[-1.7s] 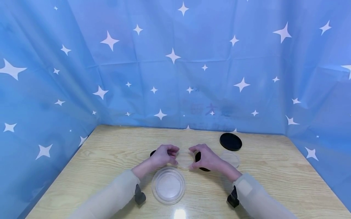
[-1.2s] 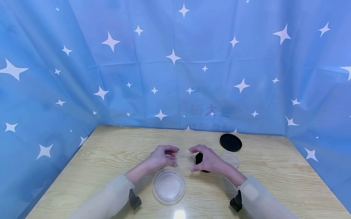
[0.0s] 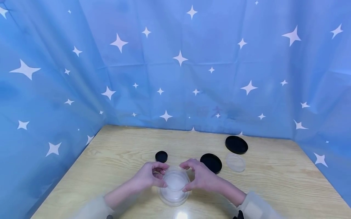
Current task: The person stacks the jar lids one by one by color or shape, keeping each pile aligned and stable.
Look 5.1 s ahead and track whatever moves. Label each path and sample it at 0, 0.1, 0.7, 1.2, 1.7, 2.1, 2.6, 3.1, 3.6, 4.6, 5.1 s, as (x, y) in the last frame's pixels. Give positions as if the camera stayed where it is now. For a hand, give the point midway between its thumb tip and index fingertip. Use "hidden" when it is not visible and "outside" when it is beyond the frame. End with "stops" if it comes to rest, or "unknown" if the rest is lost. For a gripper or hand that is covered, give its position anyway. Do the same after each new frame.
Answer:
clear plastic lid: (175, 179) (175, 180) (173, 183) (173, 185) (173, 186) (173, 185) (181, 191) stops
left hand: (172, 176) (171, 177) (170, 181) (171, 183) (171, 184) (171, 182) (173, 175) (185, 164) (197, 159) (233, 153) (239, 151)
right hand: (185, 179) (184, 180) (183, 183) (183, 187) (181, 187) (182, 185) (190, 178) (211, 173) (228, 173) (248, 162) (248, 163)

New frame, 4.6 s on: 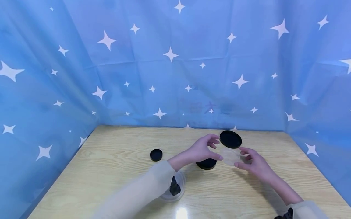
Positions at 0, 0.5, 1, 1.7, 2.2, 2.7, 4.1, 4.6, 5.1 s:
small frosted plastic lid: (230, 157) (230, 157) (230, 157) (230, 157) (231, 157) (232, 155) (200, 164) (182, 171) (172, 177)
left hand: (226, 148) (232, 145) (229, 149) (229, 152) (232, 154) (232, 152) (197, 161) (178, 170) (169, 175)
right hand: (241, 156) (242, 158) (241, 159) (240, 159) (240, 160) (240, 158) (207, 166) (190, 172) (179, 177)

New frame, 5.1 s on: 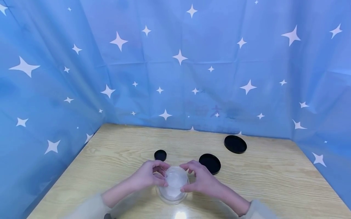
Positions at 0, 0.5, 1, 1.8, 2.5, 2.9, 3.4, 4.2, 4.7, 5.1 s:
small frosted plastic lid: (176, 179) (171, 183) (172, 184) (173, 184) (184, 186) stops
left hand: (173, 177) (169, 182) (170, 183) (171, 183) (177, 174) (196, 166) (224, 146) (229, 139) stops
right hand: (183, 179) (180, 184) (181, 185) (182, 184) (197, 175) (214, 166) (238, 152) (249, 145) (246, 143) (244, 145)

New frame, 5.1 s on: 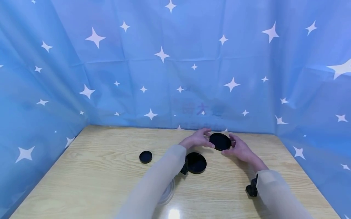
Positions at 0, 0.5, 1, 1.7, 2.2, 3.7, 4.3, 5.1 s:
large black lid: (220, 142) (219, 142) (219, 143) (219, 142) (218, 141) (206, 182) (204, 191) (205, 193)
left hand: (217, 138) (215, 140) (217, 141) (218, 141) (216, 140) (201, 180) (199, 192) (200, 194)
right hand: (229, 142) (228, 144) (227, 144) (228, 144) (227, 143) (216, 184) (214, 193) (214, 196)

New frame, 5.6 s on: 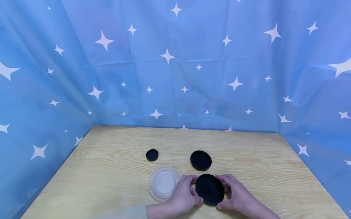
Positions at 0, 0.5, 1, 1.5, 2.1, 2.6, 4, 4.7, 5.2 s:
medium black lid: (201, 161) (201, 161) (201, 161) (201, 161) (201, 160) (201, 160) (208, 168) (209, 178) (210, 183)
left hand: (205, 190) (205, 184) (201, 153) (199, 156) (199, 158) (199, 160) (205, 167) (207, 177) (207, 182)
right hand: (220, 191) (222, 182) (219, 162) (214, 159) (211, 160) (211, 161) (219, 168) (221, 178) (221, 184)

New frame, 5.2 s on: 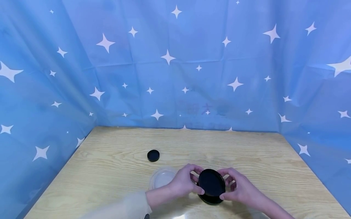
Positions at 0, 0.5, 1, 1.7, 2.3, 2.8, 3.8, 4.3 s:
medium black lid: (212, 182) (212, 185) (212, 186) (211, 187) (205, 190) stops
left hand: (208, 182) (208, 185) (208, 188) (208, 187) (202, 171) (163, 151) (146, 149) (150, 151)
right hand: (222, 184) (222, 187) (222, 188) (221, 188) (220, 179) (199, 160) (165, 147) (164, 153)

